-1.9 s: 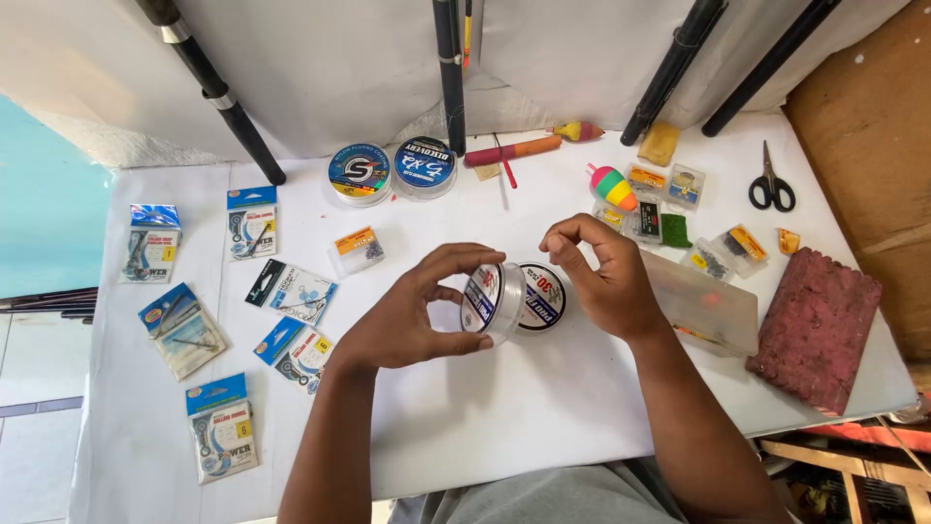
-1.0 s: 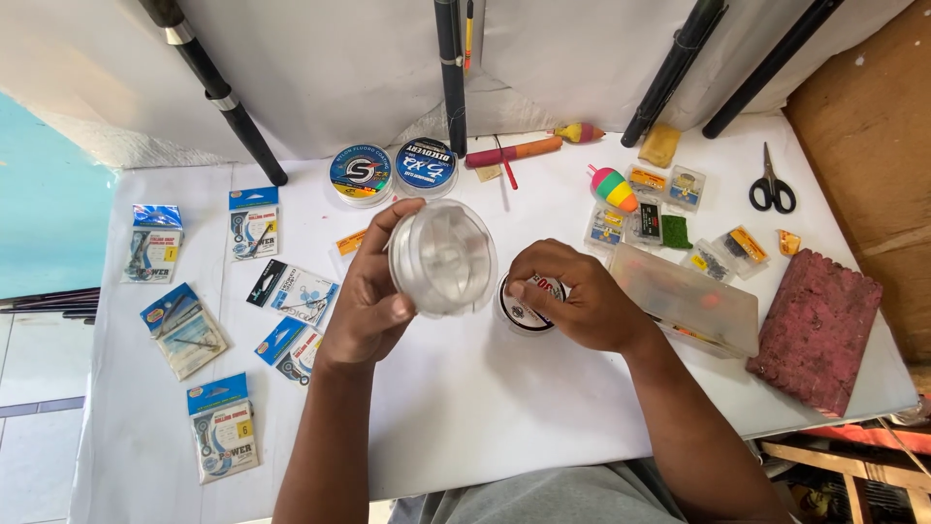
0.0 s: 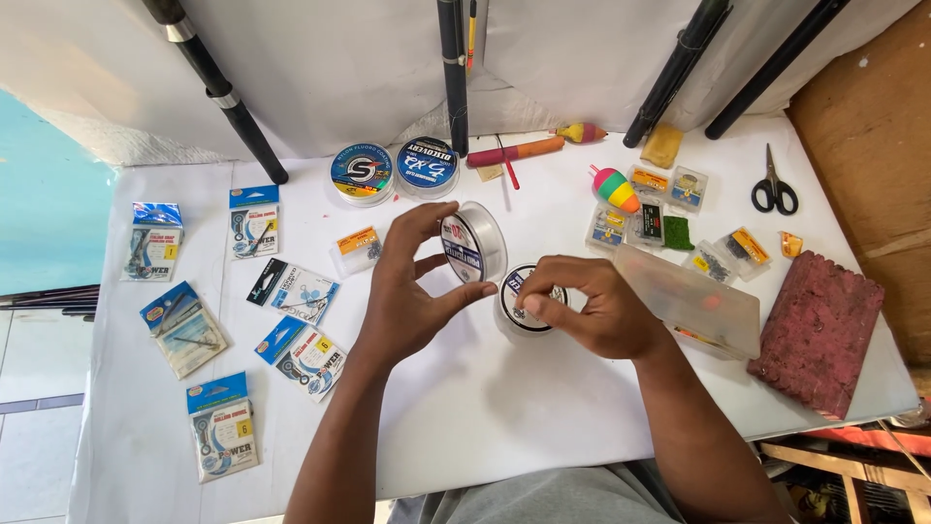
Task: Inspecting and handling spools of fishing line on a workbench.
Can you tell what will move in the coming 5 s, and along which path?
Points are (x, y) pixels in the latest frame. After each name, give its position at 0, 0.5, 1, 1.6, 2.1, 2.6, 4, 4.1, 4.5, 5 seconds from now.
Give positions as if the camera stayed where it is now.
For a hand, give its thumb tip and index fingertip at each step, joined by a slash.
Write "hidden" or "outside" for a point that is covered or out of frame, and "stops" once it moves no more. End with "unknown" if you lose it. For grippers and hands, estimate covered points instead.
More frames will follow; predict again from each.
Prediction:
clear fishing line spool with Pro Fighter 20 label: (474, 245) (449, 243) (498, 316) (481, 247) (473, 286) (496, 303) (501, 317) (495, 320) (460, 249) (458, 240)
left hand: (496, 287)/(455, 200) (408, 269)/(428, 190) (472, 351)/(502, 270) (503, 288)/(473, 199) (446, 329)/(465, 219) (498, 353)/(511, 262) (479, 345)/(502, 270) (490, 354)/(510, 279) (487, 281)/(455, 208) (446, 266)/(426, 192)
right hand: (530, 302)/(522, 316) (511, 315)/(503, 320) (554, 252)/(545, 259) (514, 320)/(509, 329) (528, 288)/(520, 306) (541, 264)/(539, 288) (525, 276)/(521, 281) (532, 268)/(529, 277) (518, 291)/(514, 306) (508, 304)/(505, 318)

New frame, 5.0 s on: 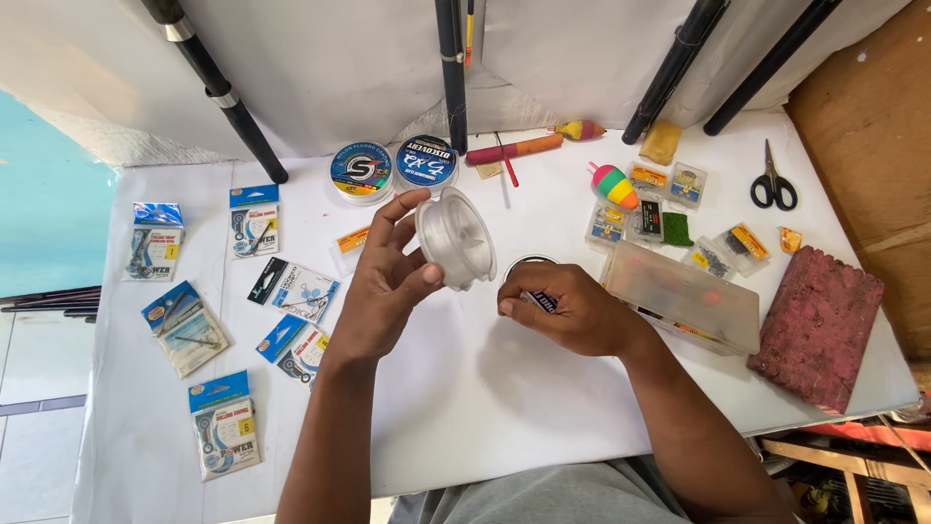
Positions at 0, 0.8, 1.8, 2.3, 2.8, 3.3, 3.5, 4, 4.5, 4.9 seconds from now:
clear fishing line spool with Pro Fighter 20 label: (455, 239) (493, 326) (449, 246) (449, 227) (441, 234) (508, 320) (500, 304) (486, 266) (468, 237) (484, 279)
left hand: (443, 265)/(423, 191) (470, 368)/(491, 275) (477, 281)/(445, 204) (460, 254)/(418, 187) (406, 253)/(408, 181) (485, 358)/(509, 273) (497, 346)/(504, 263) (495, 303)/(483, 219) (453, 249)/(439, 196) (451, 308)/(467, 219)
right hand: (506, 303)/(503, 316) (502, 297)/(501, 292) (512, 293)/(512, 306) (508, 319)/(499, 333) (506, 302)/(502, 316) (550, 246)/(542, 258) (544, 253)/(533, 263) (522, 295)/(515, 302) (509, 314)/(500, 321) (528, 268)/(518, 264)

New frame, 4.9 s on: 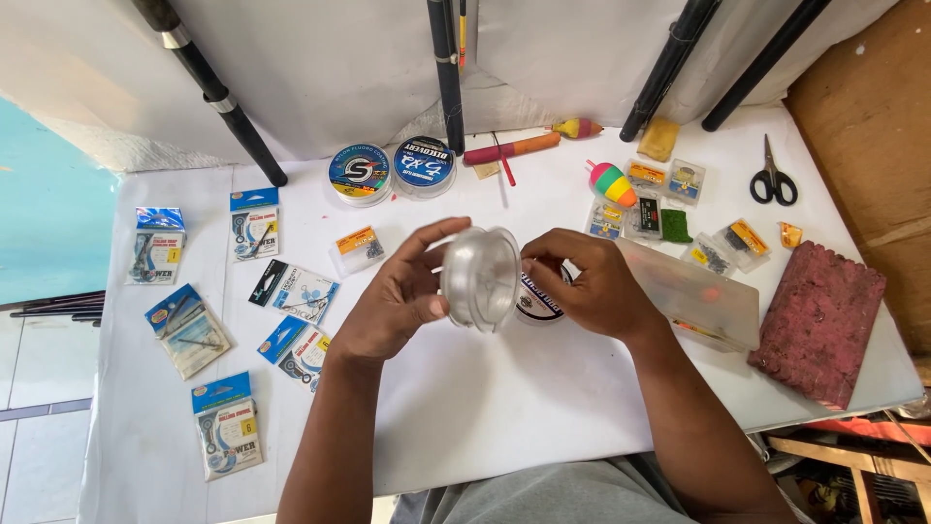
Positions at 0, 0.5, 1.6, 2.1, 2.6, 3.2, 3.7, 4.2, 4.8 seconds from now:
clear fishing line spool with Pro Fighter 20 label: (482, 278) (508, 318) (459, 234) (489, 307) (471, 267) (453, 233) (487, 298) (478, 320) (466, 332)
left hand: (448, 308)/(464, 218) (491, 360)/(510, 278) (454, 261)/(426, 194) (461, 339)/(487, 249) (485, 308)/(476, 226) (443, 255)/(423, 189) (463, 317)/(491, 245) (478, 343)/(498, 283) (475, 357)/(485, 296)
right hand: (526, 266)/(517, 263) (533, 253)/(524, 260) (503, 308)/(504, 321) (527, 262)/(520, 265) (523, 270)/(517, 276) (507, 307)/(501, 315) (515, 294)/(511, 298) (513, 282)/(513, 285) (501, 303)/(507, 310)

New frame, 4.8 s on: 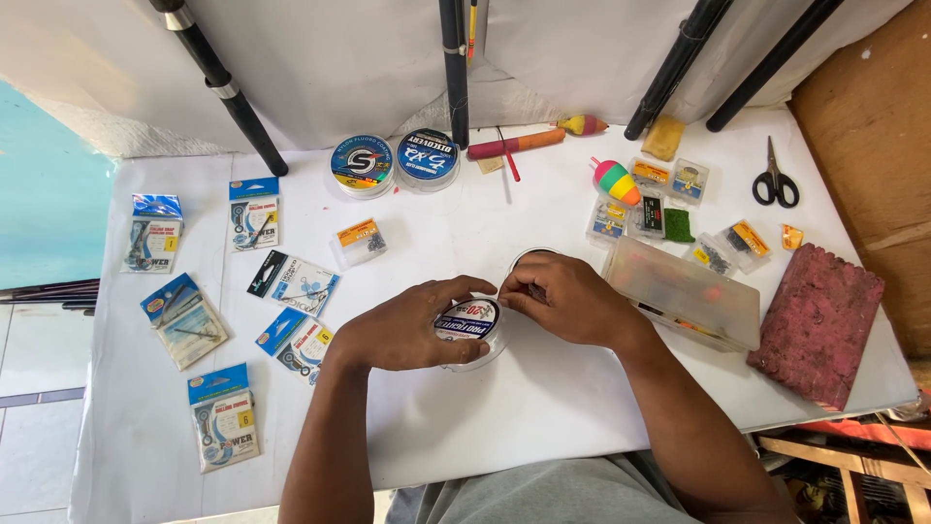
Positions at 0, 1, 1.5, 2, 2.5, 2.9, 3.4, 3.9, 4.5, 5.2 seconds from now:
clear fishing line spool with Pro Fighter 20 label: (468, 327) (468, 326) (445, 249) (445, 217) (459, 272) (497, 301) (505, 274) (498, 220) (477, 234) (461, 248)
left hand: (477, 352)/(487, 291) (474, 367)/(479, 298) (467, 284)/(444, 201) (454, 252)/(412, 179) (412, 299)/(453, 204) (466, 344)/(504, 245) (504, 325)/(515, 230) (520, 263)/(476, 187) (445, 263)/(444, 186) (427, 268)/(449, 187)
right hand: (504, 299)/(509, 305) (547, 305)/(564, 317) (542, 276)/(538, 285) (532, 313)/(535, 323) (535, 277)/(531, 280) (553, 248)/(544, 255) (562, 233)/(550, 243) (544, 272)/(533, 280) (539, 273)/(528, 275) (526, 282)/(521, 282)

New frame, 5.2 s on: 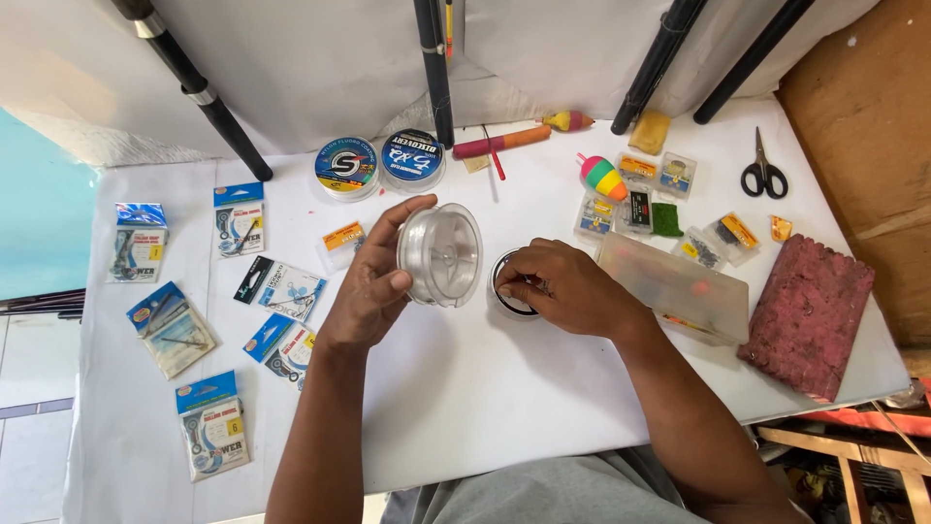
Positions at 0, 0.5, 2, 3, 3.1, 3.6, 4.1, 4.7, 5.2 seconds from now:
clear fishing line spool with Pro Fighter 20 label: (439, 255) (408, 243) (460, 249) (466, 285) (469, 294) (466, 313) (446, 304) (428, 290) (441, 291)
left hand: (403, 276)/(427, 195) (375, 264)/(394, 181) (475, 286)/(455, 207) (445, 318)/(457, 228) (445, 327)/(461, 239) (458, 347)/(478, 269) (455, 348)/(464, 272) (440, 335)/(446, 252) (451, 334)/(458, 253)
right hand: (508, 287)/(504, 286) (505, 291)/(505, 295) (511, 282)/(510, 278) (498, 294)/(498, 294) (492, 297)/(496, 296) (499, 255)/(499, 255) (480, 281)/(487, 287) (484, 317)/(490, 317) (529, 322)/(532, 324)

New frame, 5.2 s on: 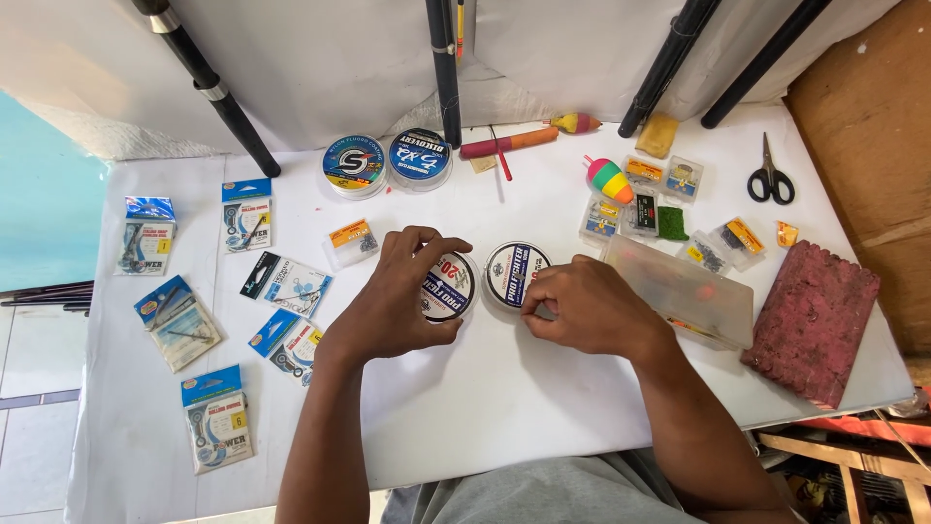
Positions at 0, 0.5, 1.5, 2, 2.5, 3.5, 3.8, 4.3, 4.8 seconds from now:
clear fishing line spool with Pro Fighter 20 label: (445, 287) (448, 256) (411, 211) (510, 316) (482, 260) (440, 220) (453, 252) (444, 263) (325, 202)
left hand: (455, 331)/(463, 249) (465, 290)/(458, 214) (385, 238)/(375, 168) (497, 362)/(520, 273) (497, 300)/(483, 216) (419, 244)/(405, 178) (419, 277)/(433, 189) (412, 306)/(421, 195) (283, 238)/(292, 159)
right hand: (533, 319)/(535, 322) (570, 253)/(565, 259) (538, 301)/(530, 310) (557, 243)/(546, 252) (527, 286)/(523, 288) (512, 309)/(517, 313) (519, 296)/(517, 297) (509, 270)/(502, 267) (524, 298)/(522, 305)

